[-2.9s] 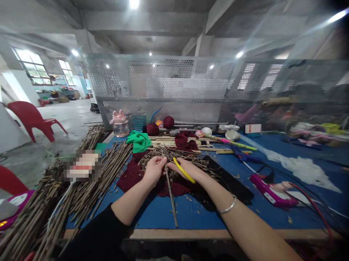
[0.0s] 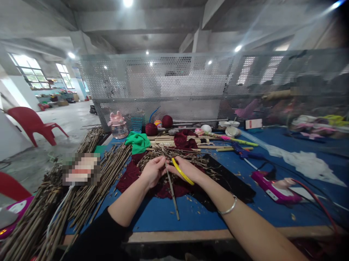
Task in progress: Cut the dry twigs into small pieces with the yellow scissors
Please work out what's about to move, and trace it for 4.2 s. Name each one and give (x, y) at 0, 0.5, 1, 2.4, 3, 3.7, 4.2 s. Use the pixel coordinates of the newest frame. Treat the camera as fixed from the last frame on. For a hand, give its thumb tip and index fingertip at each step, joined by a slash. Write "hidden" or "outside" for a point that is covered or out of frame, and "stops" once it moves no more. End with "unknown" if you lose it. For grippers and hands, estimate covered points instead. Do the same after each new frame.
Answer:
long dry twig: (170, 180) (171, 181) (171, 182) (169, 178) (169, 177) (170, 173) (169, 173)
left hand: (167, 158)/(166, 160) (167, 158)/(168, 165) (166, 160)/(168, 167) (167, 158)/(168, 165) (170, 161)/(171, 167) (168, 158)/(171, 165) (167, 159)/(169, 165)

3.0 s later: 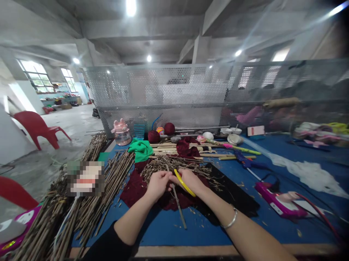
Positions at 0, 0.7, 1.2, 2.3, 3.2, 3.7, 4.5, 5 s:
left hand: (174, 172)/(174, 178) (172, 169)/(174, 175) (170, 170)/(172, 175) (171, 169)/(170, 176) (170, 169)/(170, 175) (168, 167)/(170, 172) (174, 172)/(171, 171) (173, 170)/(170, 171)
right hand: (169, 178)/(179, 179) (170, 182)/(176, 175) (168, 181)/(176, 178) (168, 183)/(175, 175) (169, 179)/(177, 180) (170, 176)/(176, 180) (170, 182)/(174, 171) (170, 182)/(176, 168)

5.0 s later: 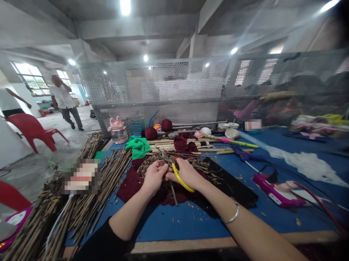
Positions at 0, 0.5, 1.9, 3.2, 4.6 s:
right hand: (167, 176)/(173, 163) (165, 175)/(173, 171) stops

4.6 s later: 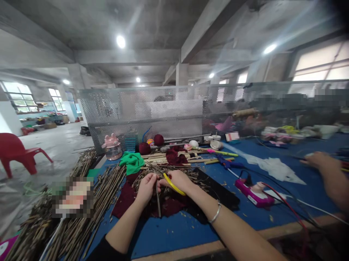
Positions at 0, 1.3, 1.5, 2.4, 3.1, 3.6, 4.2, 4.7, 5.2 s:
left hand: (157, 174)/(158, 179) (160, 182)/(160, 178) (159, 182)/(157, 175) (159, 180)/(156, 173) (159, 182)/(156, 178) stops
right hand: (160, 183)/(168, 182) (163, 184)/(168, 182) (160, 189)/(166, 180) (157, 186)/(165, 184) (160, 188)/(169, 181) (157, 189)/(164, 182) (156, 185)/(163, 184) stops

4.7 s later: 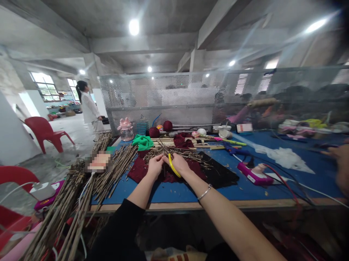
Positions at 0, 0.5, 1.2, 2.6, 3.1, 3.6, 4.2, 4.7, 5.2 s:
left hand: (167, 158)/(167, 154) (167, 157)/(167, 155) (168, 156)/(168, 161) (167, 157)/(167, 157) (167, 157)/(167, 157) (160, 154)/(164, 155) (167, 156)/(165, 153) stops

